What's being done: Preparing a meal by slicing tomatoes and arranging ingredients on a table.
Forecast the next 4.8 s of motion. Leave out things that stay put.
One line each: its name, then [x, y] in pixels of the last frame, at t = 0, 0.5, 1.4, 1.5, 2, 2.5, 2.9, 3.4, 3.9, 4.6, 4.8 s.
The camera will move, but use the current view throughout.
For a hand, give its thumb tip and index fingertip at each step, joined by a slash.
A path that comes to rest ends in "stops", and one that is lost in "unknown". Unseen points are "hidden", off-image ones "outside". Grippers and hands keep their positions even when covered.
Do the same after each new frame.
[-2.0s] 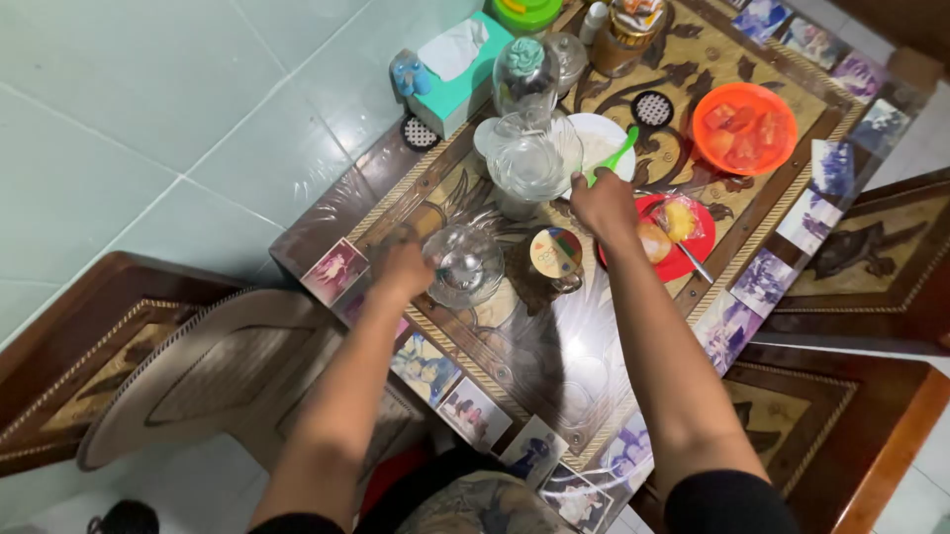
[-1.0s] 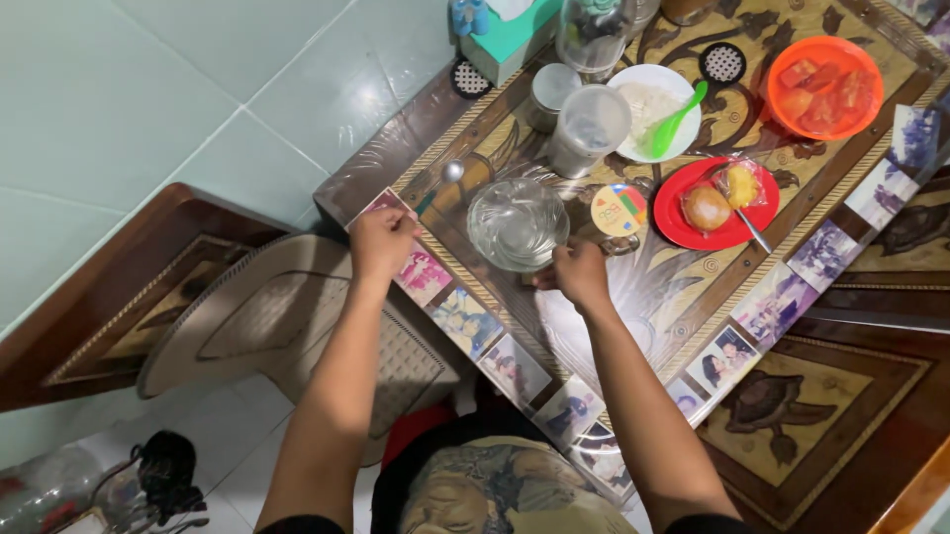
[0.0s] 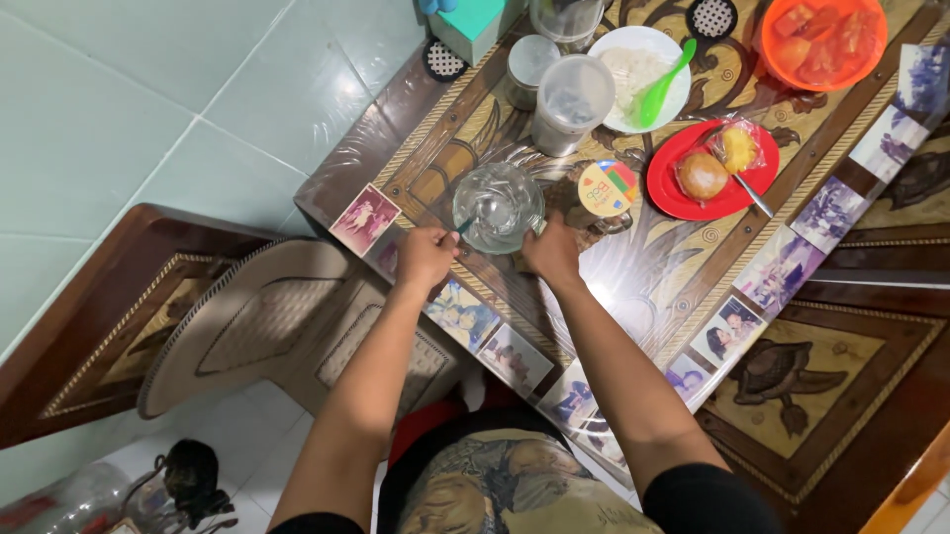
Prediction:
swirl-patterned glass bowl: [499, 206] [520, 252] [606, 293] stops
spoon with dark green handle: [475, 218] [611, 321] stops
glass mug with colorful lid: [604, 196] [604, 196] [605, 194] [607, 192] [551, 185] [541, 194] stops
brown woven coaster: [572, 208] [572, 208] [568, 214] [570, 215] [525, 217] stops
translucent plastic container: [570, 104] [570, 104] [570, 104] [570, 104] [570, 104] [582, 96] [508, 102] [419, 68] [422, 77] stops
small jar with silver lid: [531, 68] [531, 68] [531, 68] [531, 68] [531, 68] [531, 68] [531, 68] [531, 68] [519, 75] [389, 3] [403, 14]
left hand: [456, 234]/[452, 244] [480, 244]/[471, 246] [545, 220]/[533, 185] [550, 215]/[539, 184] [501, 213]/[497, 197] [477, 204]/[472, 184] [449, 204]/[443, 188] [425, 221]/[418, 207] [438, 200]/[432, 186] [446, 201]/[441, 185] [444, 196]/[438, 181]
right hand: [528, 228]/[549, 214] [554, 269]/[565, 245] [605, 230]/[625, 212] [604, 227]/[614, 212] [571, 215]/[570, 199] [581, 131]/[614, 58] [528, 141]/[515, 76] [435, 111]/[424, 53] [524, 106]/[518, 53] [402, 58]/outside [460, 41]/[482, 0]

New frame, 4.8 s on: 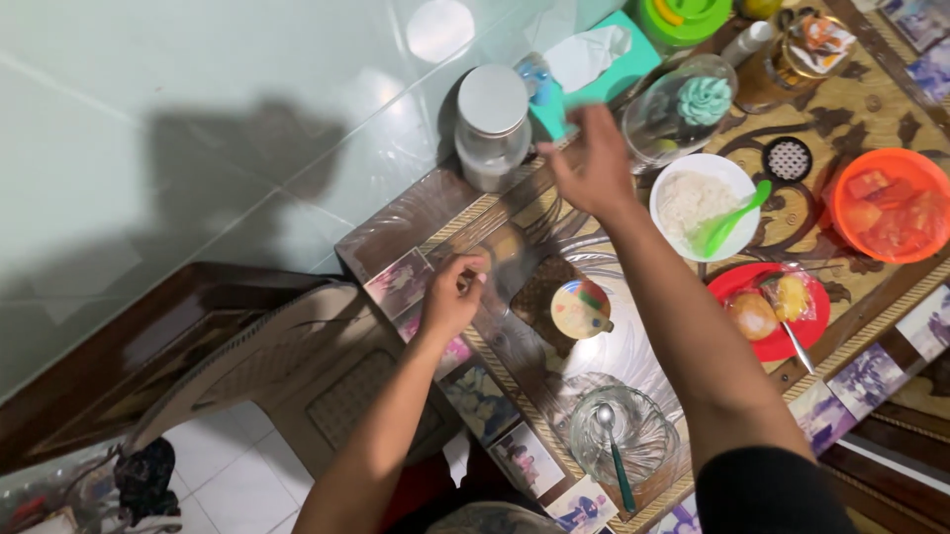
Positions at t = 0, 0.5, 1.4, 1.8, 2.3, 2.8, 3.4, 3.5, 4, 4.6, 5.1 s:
glass mug with colorful lid: [577, 307] [577, 307] [577, 307] [577, 307] [577, 307] [561, 311] [463, 239] [445, 227] [426, 210] [423, 208] [411, 204]
brown woven coaster: [540, 298] [540, 298] [540, 298] [540, 298] [540, 298] [531, 318] [450, 263] [438, 252] [455, 221] [423, 236] hidden
glass jar with teal flower lid: [678, 111] [695, 114] [571, 200] [565, 197] [566, 193] [556, 188] stops
left hand: [482, 276]/[480, 260] [500, 269]/[502, 257] [542, 252]/[513, 201] [547, 245]/[508, 200] [528, 284]/[513, 254] [518, 331]/[517, 328] [454, 286]/[431, 262] [444, 277]/[421, 253] [429, 258]/[410, 234] [433, 261]/[407, 229] [431, 256]/[398, 229]
right hand: [541, 147]/[571, 117] [667, 132]/[745, 60] [604, 245]/[561, 163] [579, 230]/[568, 157] [585, 231]/[591, 146] [571, 343]/[580, 303] [481, 269]/[498, 257] [467, 260]/[482, 245] [439, 249]/[454, 236] [460, 221]/[462, 199] [450, 198]/[463, 183]

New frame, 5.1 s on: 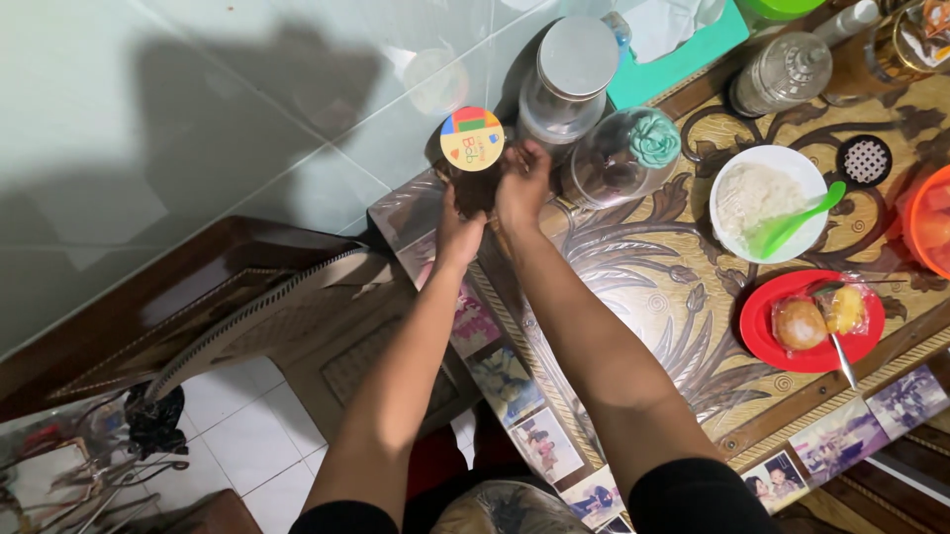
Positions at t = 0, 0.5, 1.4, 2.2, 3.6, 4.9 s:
glass mug with colorful lid: [473, 151] [472, 157] [509, 135] stops
white rice bowl with green spoon: [769, 203] [769, 203] [761, 211] [707, 160] stops
red oval plate: [812, 320] [812, 320] [812, 320] [812, 320] [702, 269] [702, 270]
yellow cake piece: [846, 309] [846, 309] [846, 309] [846, 309] [846, 309] [709, 311]
clear plastic wrapper: [849, 304] [849, 304] [849, 304] [849, 304] [849, 304] [705, 305]
left hand: [483, 212]/[452, 181] [495, 224]/[475, 183] [638, 343]/[645, 323] [630, 333]/[635, 317] [640, 349]/[644, 334] [655, 349]/[657, 307]
right hand: [511, 153]/[525, 140] [491, 164]/[499, 119] [786, 259]/[792, 252] [779, 224]/[779, 213] [722, 266]/[755, 258] [726, 339]/[744, 315]

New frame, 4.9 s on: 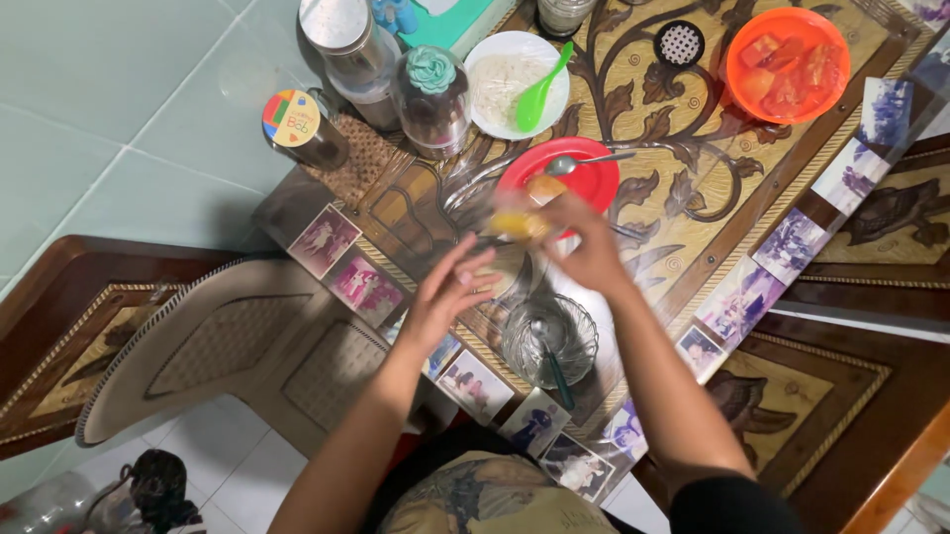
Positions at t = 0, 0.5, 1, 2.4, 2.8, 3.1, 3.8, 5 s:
metal fork: [617, 228] [592, 218] [593, 179] [616, 188] stops
yellow cake piece: [517, 224] [466, 288] [460, 285] [466, 294] [518, 307] [538, 332] [592, 343] [562, 323]
clear plastic wrapper: [514, 220] [451, 281] [446, 279] [492, 317] [554, 313] [595, 337] [607, 315] [567, 326]
left hand: [467, 274]/[470, 237] [458, 284]/[455, 254] [453, 283]/[444, 252] [425, 295]/[417, 276] [469, 324]/[476, 315] [482, 359]/[490, 345] [565, 393]/[564, 330] [537, 363]/[545, 332]
right hand: [539, 242]/[537, 215] [610, 239]/[623, 216] [619, 188]/[608, 179] [495, 351]/[497, 345] [548, 360]/[553, 332] [539, 360]/[554, 332] [579, 401]/[592, 371] [583, 390]/[580, 353]

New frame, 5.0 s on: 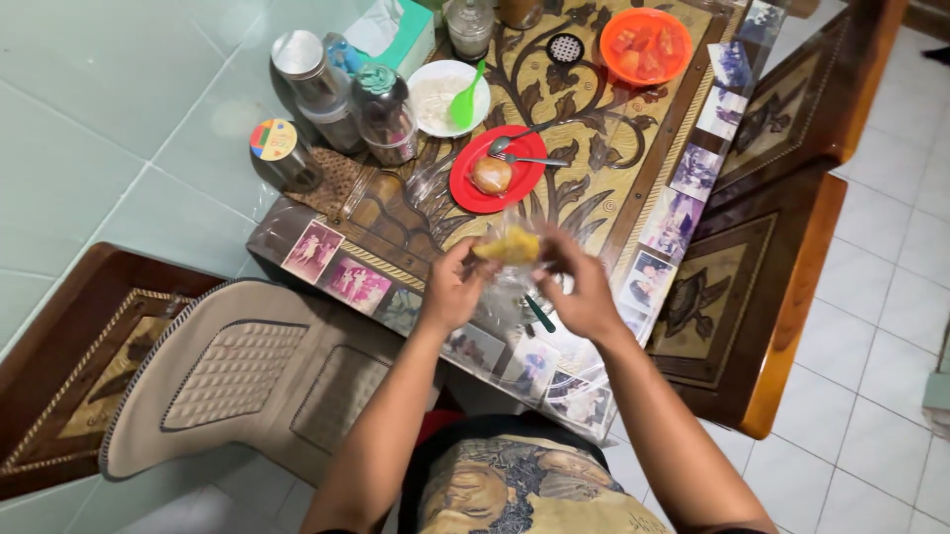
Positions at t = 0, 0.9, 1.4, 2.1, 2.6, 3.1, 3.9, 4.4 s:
yellow cake piece: [509, 246] [514, 262] [570, 217] [631, 305] hidden hidden hidden hidden
clear plastic wrapper: [514, 246] [507, 268] [499, 253] [511, 233] [516, 242] [522, 241] [531, 234] [535, 232]
left hand: [494, 262]/[495, 241] [496, 273]/[502, 255] [468, 264]/[466, 244] [499, 260]/[502, 254] [492, 265]/[498, 257] [494, 266]/[502, 258] [516, 262]/[517, 255] [519, 255]/[519, 249]
right hand: [534, 270]/[525, 244] [533, 270]/[538, 248] [587, 222]/[589, 212] [667, 305]/[669, 274] unknown

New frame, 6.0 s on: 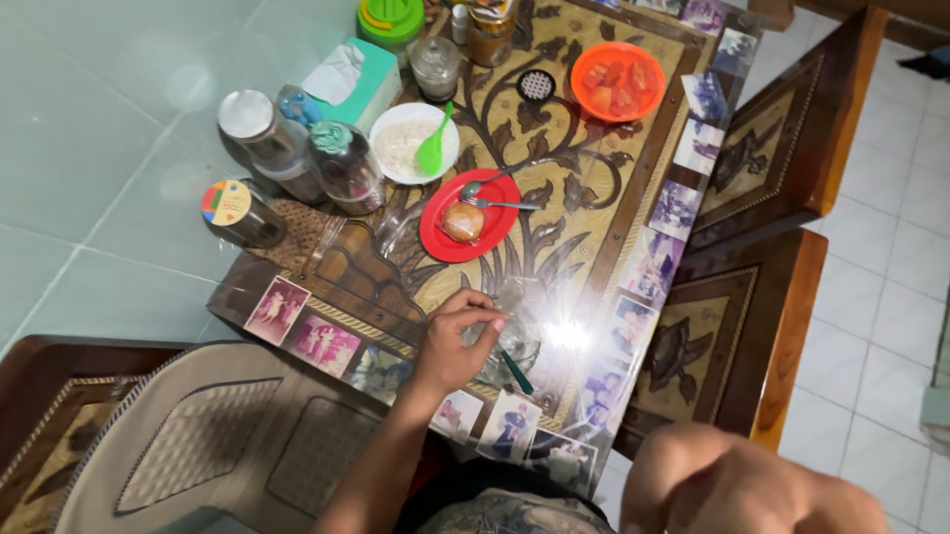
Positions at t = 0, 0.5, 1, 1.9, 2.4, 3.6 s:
yellow cake piece: hidden hidden hidden [578, 277] [587, 309] [695, 318]
clear plastic wrapper: [518, 304] [519, 310] [511, 306] [505, 318] hidden [604, 364]
left hand: [499, 324]/[503, 316] [501, 325]/[504, 319] [495, 322]/[498, 316] [483, 321]/[485, 309] [530, 371]/[518, 327] [717, 441]/[669, 383]

